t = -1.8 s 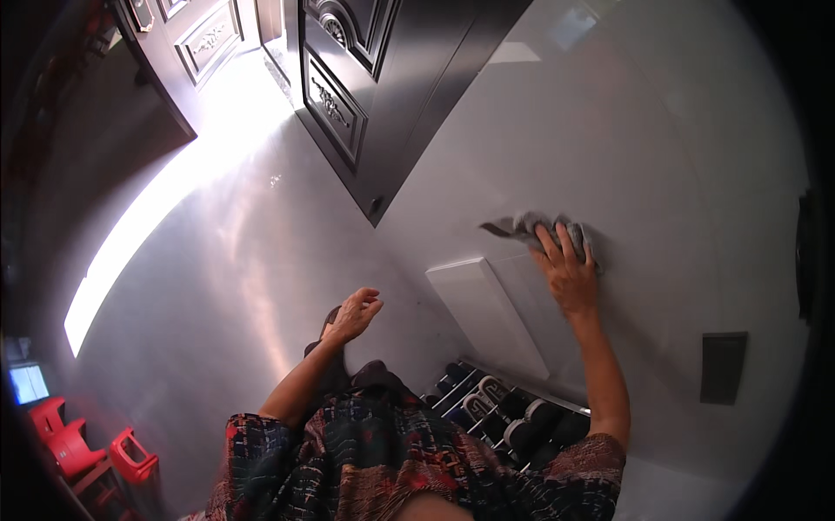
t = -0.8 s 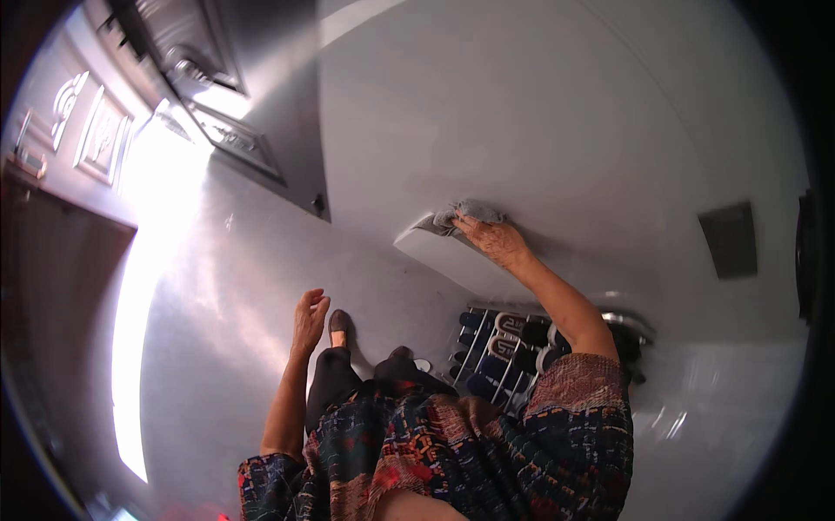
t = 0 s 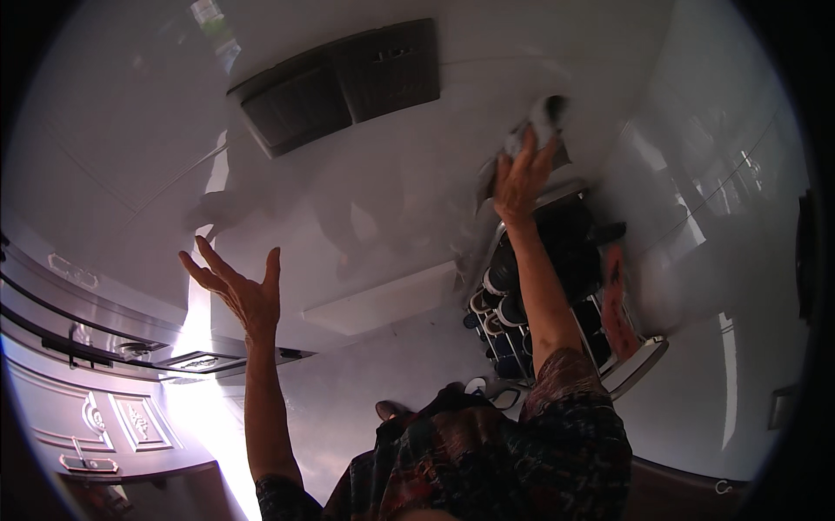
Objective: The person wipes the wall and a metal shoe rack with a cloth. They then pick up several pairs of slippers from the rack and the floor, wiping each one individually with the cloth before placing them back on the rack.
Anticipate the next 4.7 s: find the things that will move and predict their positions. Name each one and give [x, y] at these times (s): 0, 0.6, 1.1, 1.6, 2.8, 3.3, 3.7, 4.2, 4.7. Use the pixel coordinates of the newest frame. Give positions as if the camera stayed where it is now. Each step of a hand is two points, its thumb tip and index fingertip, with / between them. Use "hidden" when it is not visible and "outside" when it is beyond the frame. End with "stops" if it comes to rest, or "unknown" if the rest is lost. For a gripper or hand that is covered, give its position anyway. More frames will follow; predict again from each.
gray cleaning cloth: [534, 133] [542, 168] [381, 244] [383, 264] [325, 282] [278, 288] [180, 285] [188, 326] [245, 340]
left hand: [277, 252]/[202, 237] [305, 234]/[213, 215] [241, 274]/[187, 257] [247, 287]/[196, 264] [253, 287]/[199, 273] [254, 330]/[224, 315] [319, 375]/[312, 367] [347, 380]/[344, 374] [357, 374]/[353, 367]
right hand: [503, 152]/[528, 130] [547, 145]/[563, 158] [377, 230]/[413, 233] [374, 254]/[377, 247] [315, 297]/[317, 273] [297, 297]/[286, 295] [167, 262]/[150, 260] [212, 334]/[200, 331] [261, 337]/[251, 339]

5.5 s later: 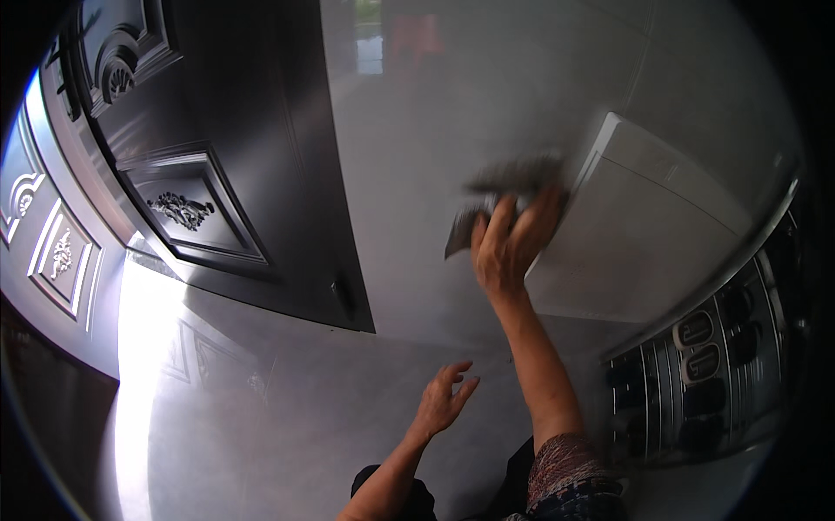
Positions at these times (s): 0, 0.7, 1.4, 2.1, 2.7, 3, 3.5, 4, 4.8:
gray cleaning cloth: [496, 195] [357, 114] [351, 281] [394, 250] [402, 328] [410, 306] [436, 300] [515, 328] [565, 339]
left hand: [475, 381]/[467, 364] [478, 377]/[469, 362] [427, 367]/[417, 357] [453, 383]/[447, 370] [444, 390]/[435, 375] [445, 387]/[438, 374] [457, 384]/[450, 373] [482, 391]/[475, 380] [484, 403]/[480, 387]
right hand: [480, 213]/[502, 202] [368, 81]/[353, 51] [379, 293]/[369, 287] [406, 258]/[402, 251] [411, 334]/[401, 330] [430, 315]/[420, 305] [450, 309]/[440, 297] [524, 335]/[524, 325] [560, 341]/[571, 336]

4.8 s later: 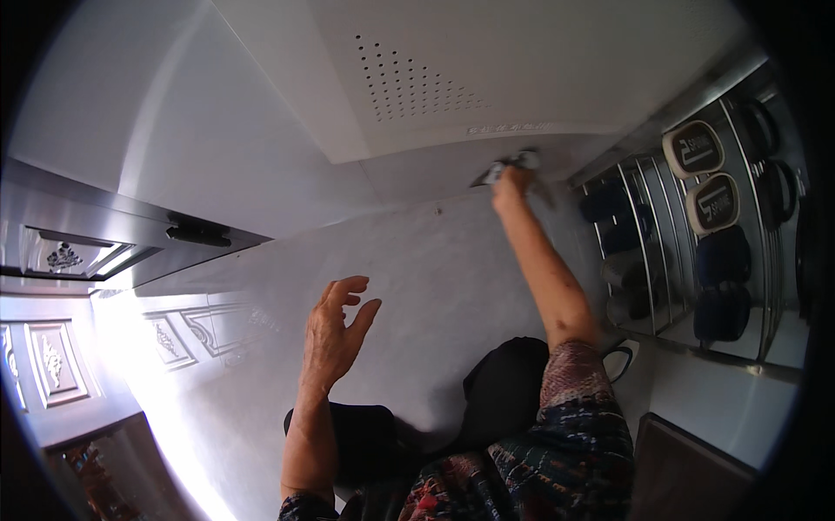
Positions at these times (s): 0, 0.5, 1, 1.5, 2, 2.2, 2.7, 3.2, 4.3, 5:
gray cleaning cloth: [513, 165] [356, 204] [565, 160] [538, 150] [633, 93] [572, 4] hidden hidden [602, 109] outside
left hand: [377, 305]/[365, 283] [356, 304]/[346, 283] [389, 302]/[379, 280] [406, 317]/[397, 291] [415, 328]/[407, 302] [418, 329]/[409, 304] [433, 322]/[424, 299] [439, 330]/[429, 305] [441, 345]/[433, 318] [438, 362]/[431, 331]
right hand: [505, 169]/[521, 160] [357, 202]/[367, 192] [580, 152]/[587, 145] [551, 141]/[552, 132] [623, 93]/[648, 96] [440, 58]/[479, 17] unknown

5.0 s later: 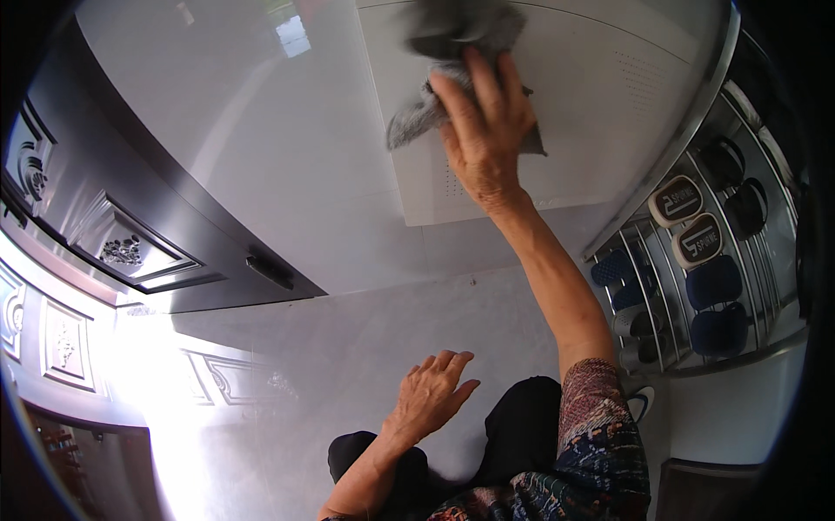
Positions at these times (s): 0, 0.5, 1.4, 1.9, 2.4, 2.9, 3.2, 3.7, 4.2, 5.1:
gray cleaning cloth: [454, 76] [420, 247] [525, 258] [416, 261] [531, 231] [537, 220] [323, 147] [191, 174] [178, 182] [244, 260]
left hand: [473, 383]/[468, 357] [471, 381]/[468, 356] [460, 387]/[458, 364] [468, 389]/[468, 362] [476, 385]/[475, 359] [482, 379]/[476, 352] [481, 384]/[473, 358] [462, 382]/[449, 362] [436, 380]/[426, 355] [410, 376]/[397, 361]
right hand: [442, 125]/[438, 93] [428, 258]/[424, 254] [524, 243]/[527, 245] [417, 256]/[415, 254] [543, 222]/[552, 221] [533, 213]/[554, 197] [334, 177]/[323, 134] [196, 197]/[176, 202] [184, 194]/[169, 200] [257, 274]/[240, 277]

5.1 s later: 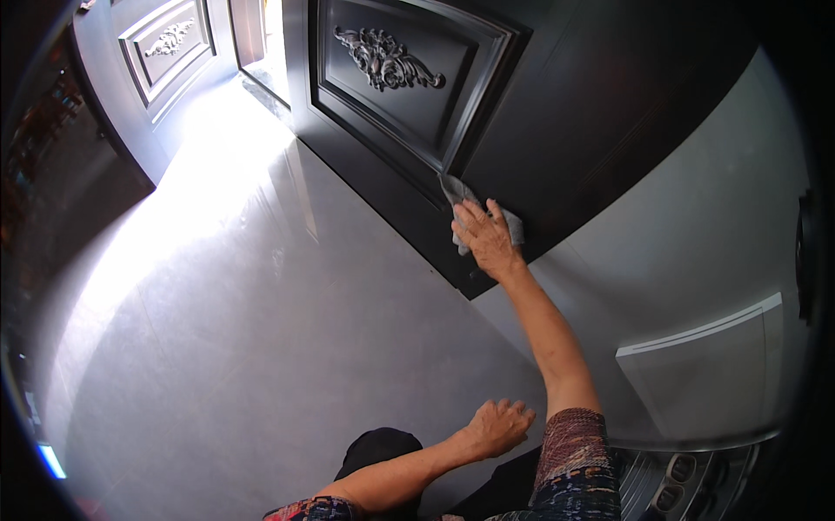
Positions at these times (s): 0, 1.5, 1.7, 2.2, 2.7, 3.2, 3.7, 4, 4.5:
gray cleaning cloth: [475, 216] [511, 214] [588, 143] outside [482, 139] [652, 202] [589, 324] [613, 452] outside
left hand: [521, 435]/[520, 418] [521, 444]/[522, 427] [523, 444]/[526, 423] [519, 425]/[520, 404] [521, 430]/[526, 420] [529, 451]/[529, 449] [525, 454]/[538, 443] [528, 471]/[541, 458] [518, 466]/[527, 452]
right hand: [471, 238]/[455, 221] [501, 234]/[493, 227] [586, 158]/[569, 134] outside [498, 169]/[474, 152] [644, 210]/[652, 185] [582, 337]/[579, 335] [616, 456]/[625, 450] outside

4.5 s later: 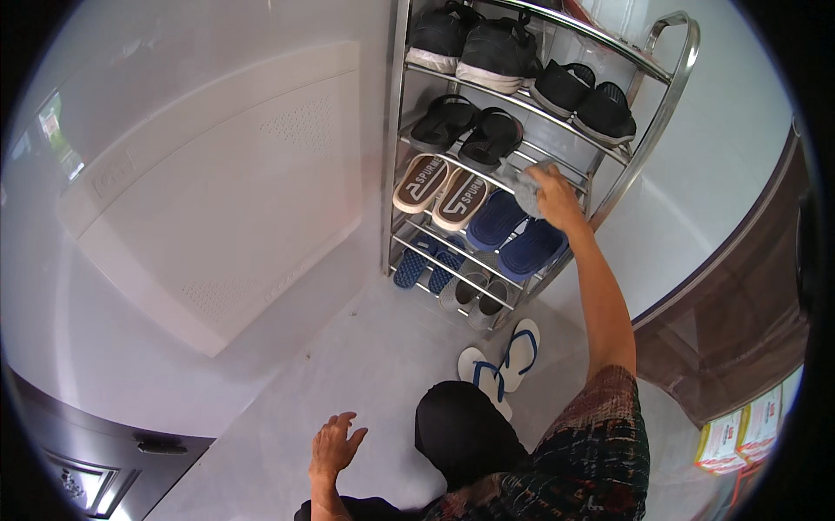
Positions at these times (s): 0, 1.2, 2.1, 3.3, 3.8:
gray cleaning cloth: [526, 188] [590, 176] [573, 198] [546, 209] [561, 218]
left hand: [366, 432]/[353, 417] [360, 420]/[347, 407] [361, 436]/[348, 417] [370, 436]/[359, 417] [394, 458]/[383, 435]
right hand: [542, 191]/[529, 171] [563, 165]/[565, 162] [563, 212]/[559, 201] [562, 219]/[557, 203] [568, 237]/[560, 223]

